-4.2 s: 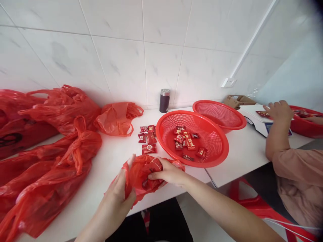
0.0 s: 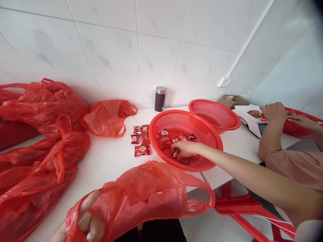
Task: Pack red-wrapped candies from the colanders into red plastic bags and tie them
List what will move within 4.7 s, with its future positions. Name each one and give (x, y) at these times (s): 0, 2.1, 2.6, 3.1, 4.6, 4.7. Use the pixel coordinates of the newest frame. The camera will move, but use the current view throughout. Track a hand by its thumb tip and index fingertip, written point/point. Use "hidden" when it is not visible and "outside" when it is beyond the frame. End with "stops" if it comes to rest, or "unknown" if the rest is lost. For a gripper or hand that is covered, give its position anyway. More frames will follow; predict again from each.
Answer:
red plastic bag: hidden (130, 201) (127, 208) (116, 181) (114, 210) (107, 226)
red-wrapped candies: (178, 148) (125, 195) (136, 206) (117, 208) hidden hidden
right hand: (179, 158)/(174, 154) (180, 159)/(187, 163) (195, 156)/(198, 159) (89, 136)/(82, 129) (85, 215)/(88, 220) (103, 232)/(111, 232)

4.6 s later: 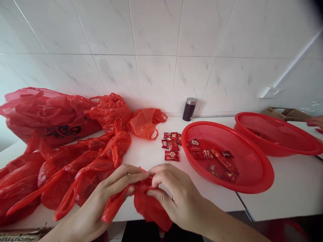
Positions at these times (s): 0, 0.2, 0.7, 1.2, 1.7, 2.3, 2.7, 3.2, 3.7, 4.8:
red plastic bag: (150, 202) (144, 214) (147, 178) (124, 170) (96, 169) stops
red plastic bag: (145, 124) (145, 124) (145, 124) (144, 122) (143, 121) (170, 98) (169, 131) (205, 199) (176, 182) (179, 201)
red-wrapped candies: (209, 156) (209, 156) (209, 156) (209, 156) (209, 156) (209, 156) (209, 156) (209, 156) (209, 156) (199, 156)
left hand: (131, 191)/(150, 179) (118, 186)/(127, 194) unknown
right hand: (152, 189)/(154, 193) (160, 208)/(165, 210) (174, 173)/(175, 177) (154, 118)/(155, 116) (154, 109)/(155, 109) (177, 82)/(174, 82) (181, 114)/(175, 109) (183, 159)/(185, 160) (218, 164)/(216, 171) (201, 148)/(198, 145)

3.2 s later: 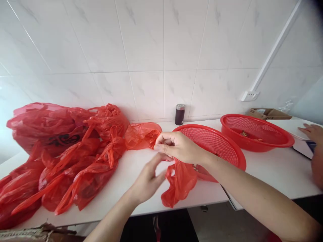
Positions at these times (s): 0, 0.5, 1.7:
red plastic bag: (179, 182) (162, 173) (168, 186)
red-wrapped candies: (187, 148) (187, 148) (187, 155)
left hand: (168, 173)/(173, 164) (126, 156)/(128, 154) (140, 161)/(140, 164)
right hand: (156, 147)/(161, 150) (187, 153)/(189, 159) (189, 148)/(186, 145)

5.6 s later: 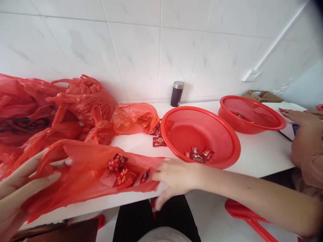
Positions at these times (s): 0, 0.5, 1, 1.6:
red plastic bag: (101, 173) (120, 173) (117, 163) (110, 206)
right hand: (160, 182)/(154, 179) (152, 115)/(139, 124) (118, 118)/(111, 127) (124, 185)/(119, 176)

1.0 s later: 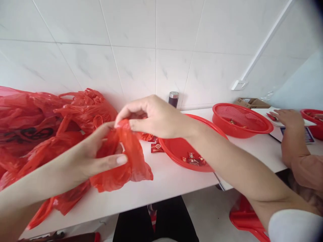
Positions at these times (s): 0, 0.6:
red plastic bag: (120, 161) (115, 195)
left hand: (126, 156)/(128, 138) (131, 178)/(136, 185)
right hand: (122, 126)/(117, 132) (126, 175)/(122, 170)

